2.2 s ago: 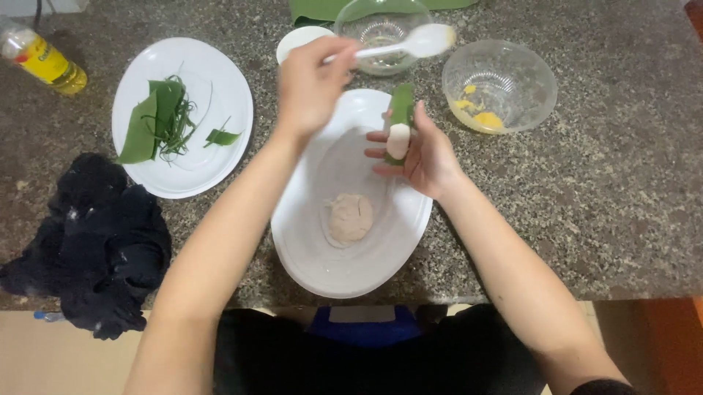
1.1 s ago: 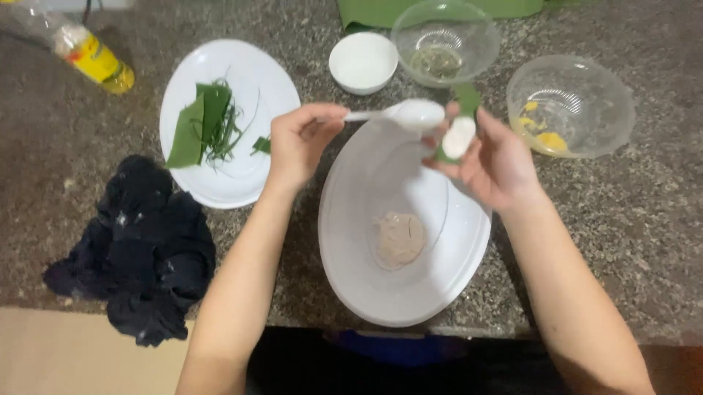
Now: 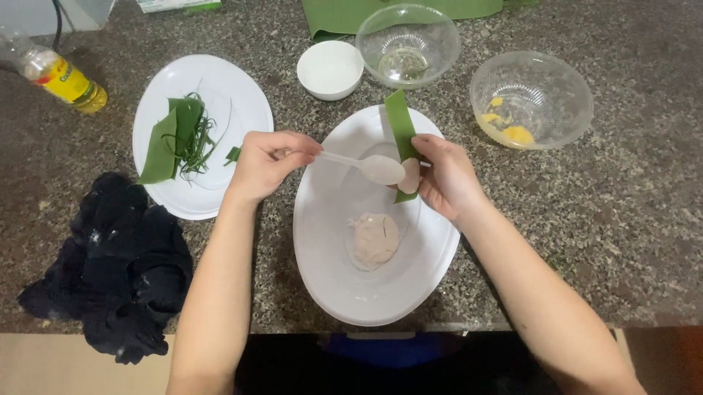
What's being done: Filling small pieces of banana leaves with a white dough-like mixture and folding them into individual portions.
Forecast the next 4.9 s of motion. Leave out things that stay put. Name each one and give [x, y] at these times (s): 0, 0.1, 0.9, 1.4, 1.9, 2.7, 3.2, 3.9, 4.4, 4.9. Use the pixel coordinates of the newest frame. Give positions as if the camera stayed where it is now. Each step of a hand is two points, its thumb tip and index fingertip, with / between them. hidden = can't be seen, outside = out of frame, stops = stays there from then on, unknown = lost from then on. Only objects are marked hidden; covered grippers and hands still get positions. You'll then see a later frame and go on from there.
white plastic spoon: [361, 165] [365, 166] [362, 162] [373, 172] [488, 88] [505, 111] [465, 107] [380, 165] [386, 168] [389, 164]
banana leaf strip with dough filling: [404, 149] [404, 149] [401, 153] [403, 148] [404, 159] [393, 126] [411, 159] [413, 141] stops
left hand: [316, 157]/[317, 147] [320, 160]/[321, 150] [320, 154]/[324, 147] [328, 158]/[330, 150] [439, 84]/[442, 73] [496, 95]/[493, 99] [409, 99]/[413, 84] [330, 158]/[338, 157] [334, 162]/[336, 156] [340, 164]/[349, 160]
right hand: [418, 144]/[407, 138] [418, 145]/[408, 140] [413, 143]/[400, 143] [419, 144]/[410, 142] [412, 140]/[401, 139] [407, 147]/[391, 142] [421, 133]/[406, 133] [429, 136]/[418, 133] stops

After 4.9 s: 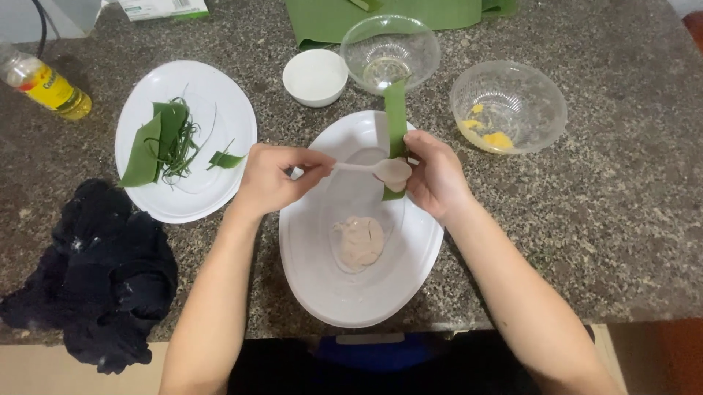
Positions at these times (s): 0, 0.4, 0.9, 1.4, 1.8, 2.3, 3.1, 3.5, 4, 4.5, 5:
white plastic spoon: [372, 169] [352, 121] [372, 132] [374, 141] [386, 138] [373, 158] [397, 154] [376, 161] [386, 157] [386, 158] [390, 167]
banana leaf strip with dough filling: [397, 143] [443, 117] [450, 115] [453, 114] [441, 117] [442, 116] [430, 122] [448, 114] [433, 121] stops
left hand: [324, 169]/[332, 164] [302, 139]/[305, 126] [337, 153]/[346, 140] [328, 147]/[335, 139] [331, 147]/[340, 137] [333, 155]/[345, 151] [343, 156]/[353, 150] [333, 161]/[346, 154] [336, 155]/[345, 150] [338, 167]/[353, 161] [345, 165]/[353, 161]
right hand: [411, 140]/[402, 139] [459, 112]/[444, 110] [466, 111]/[455, 110] [468, 112]/[453, 110] [456, 117]/[444, 117] [458, 115]/[446, 118] [448, 122]/[436, 122] [462, 112]/[455, 122] [445, 119]/[440, 126] [441, 121]/[437, 129] [438, 121]/[434, 131]

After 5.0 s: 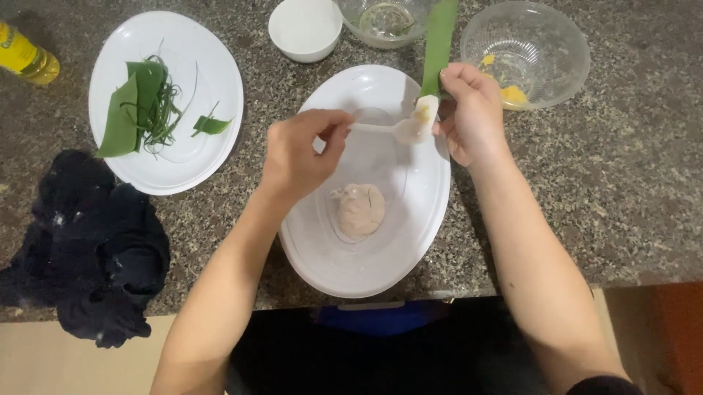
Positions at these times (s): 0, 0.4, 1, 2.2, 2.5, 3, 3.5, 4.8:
white plastic spoon: [390, 129] [388, 109] [390, 122] [502, 75] stops
banana leaf strip with dough filling: [433, 75] [427, 78] [422, 82] [402, 100] [398, 103] [394, 107] [390, 108] [429, 93]
left hand: [341, 127]/[349, 121] [330, 115]/[341, 108] [339, 123]/[349, 120] [374, 155]/[380, 144] [381, 169]/[378, 165] [383, 167]/[378, 160] [380, 142]/[388, 152] [382, 246]/[375, 209]
right hand: [444, 74]/[440, 85] [439, 77]/[435, 85] [435, 78]/[434, 89] [415, 94]/[400, 91] [414, 96]/[402, 92] [405, 100]/[395, 97] [402, 102]/[396, 105] [441, 68]/[430, 84]

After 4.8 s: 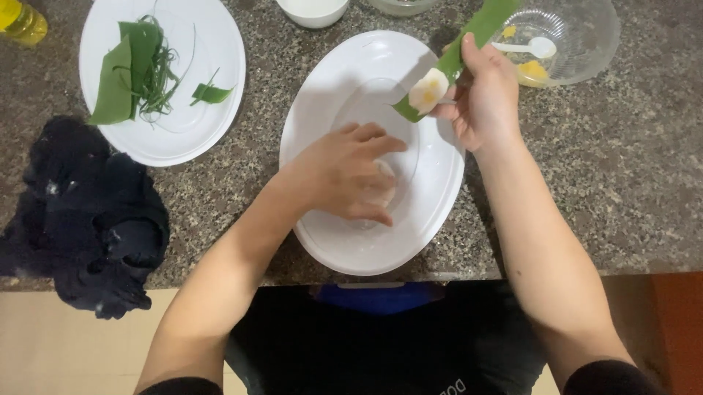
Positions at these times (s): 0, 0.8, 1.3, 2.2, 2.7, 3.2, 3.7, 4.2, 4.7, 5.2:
banana leaf strip with dough filling: [450, 65] [418, 85] [414, 90] [447, 69] [441, 73] [418, 89] [409, 90] [391, 82] [396, 82] [376, 88]
left hand: [391, 227]/[385, 189] [385, 115]/[391, 124] [385, 124]/[382, 134] [399, 174]/[381, 153] [386, 193]/[373, 176] [392, 140]/[380, 137] [387, 127]/[376, 127] [382, 117]/[358, 118] [372, 120]/[372, 133] [369, 113]/[353, 91]
right hand: [466, 37]/[452, 55] [428, 56]/[415, 71] [424, 61]/[412, 77] [461, 42]/[447, 61] [455, 44]/[443, 64] [427, 58]/[414, 83] [416, 62]/[401, 85] [378, 133]/[383, 83] [387, 130]/[380, 79] [374, 140]/[361, 100]

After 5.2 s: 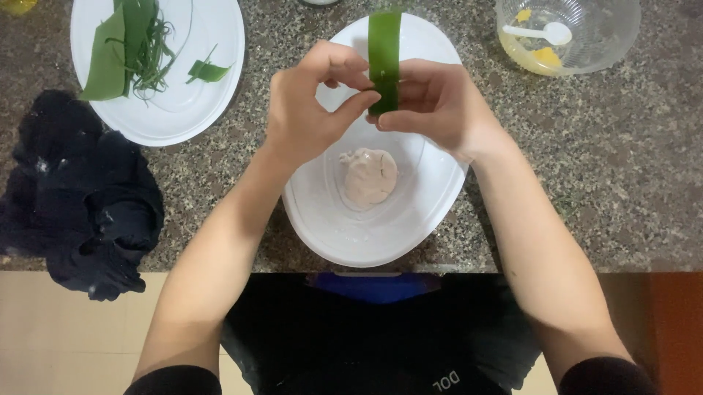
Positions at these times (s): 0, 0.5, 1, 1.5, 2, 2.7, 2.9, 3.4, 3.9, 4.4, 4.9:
banana leaf strip with dough filling: [383, 68] [381, 69] [385, 69] [383, 85] [382, 100] [379, 90] [380, 89] [379, 95] [376, 84] [373, 90] [377, 91]
left hand: [375, 95]/[359, 71] [376, 89]/[357, 69] [377, 84]/[351, 52] [370, 87]/[373, 68] [363, 83]/[380, 73] [370, 85]/[369, 67] [369, 84]/[373, 66] [375, 95]/[376, 87] [368, 86]/[365, 81] [372, 93]/[371, 80] [370, 88]/[371, 83]
right hand: [380, 125]/[368, 81] [380, 109]/[366, 89] [381, 104]/[372, 105] [379, 106]/[369, 113] [384, 99]/[372, 111] [400, 75]/[375, 110] [378, 98]/[372, 111] [376, 109]/[379, 122] [376, 95]/[375, 93] stops

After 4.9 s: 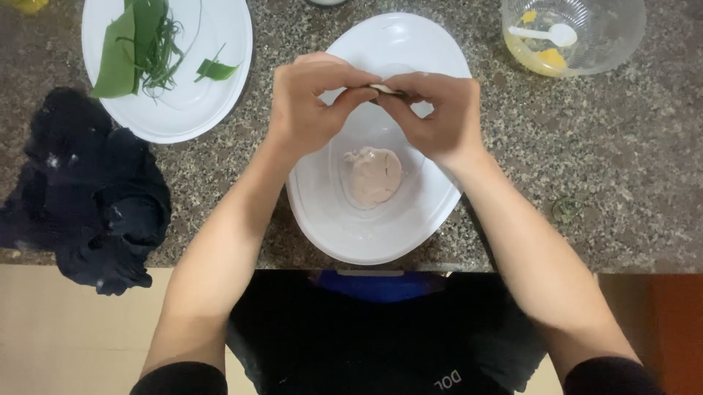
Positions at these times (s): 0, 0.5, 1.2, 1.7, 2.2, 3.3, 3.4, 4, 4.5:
banana leaf strip with dough filling: [383, 91] [386, 92] [382, 88] [377, 95] [376, 96] [362, 120] stops
left hand: [377, 88]/[377, 83] [365, 85]/[371, 78] [166, 29]/[154, 11] [176, 45]/[178, 31] [141, 4]/[153, 2] outside [116, 16]/[121, 13] [145, 62]/[152, 49] [17, 8]/outside
right hand: [383, 96]/[381, 89] [382, 95]/[384, 86] [385, 95]/[390, 82] [379, 101]/[381, 93] [376, 103]/[379, 96] [356, 117]/[370, 121] stops

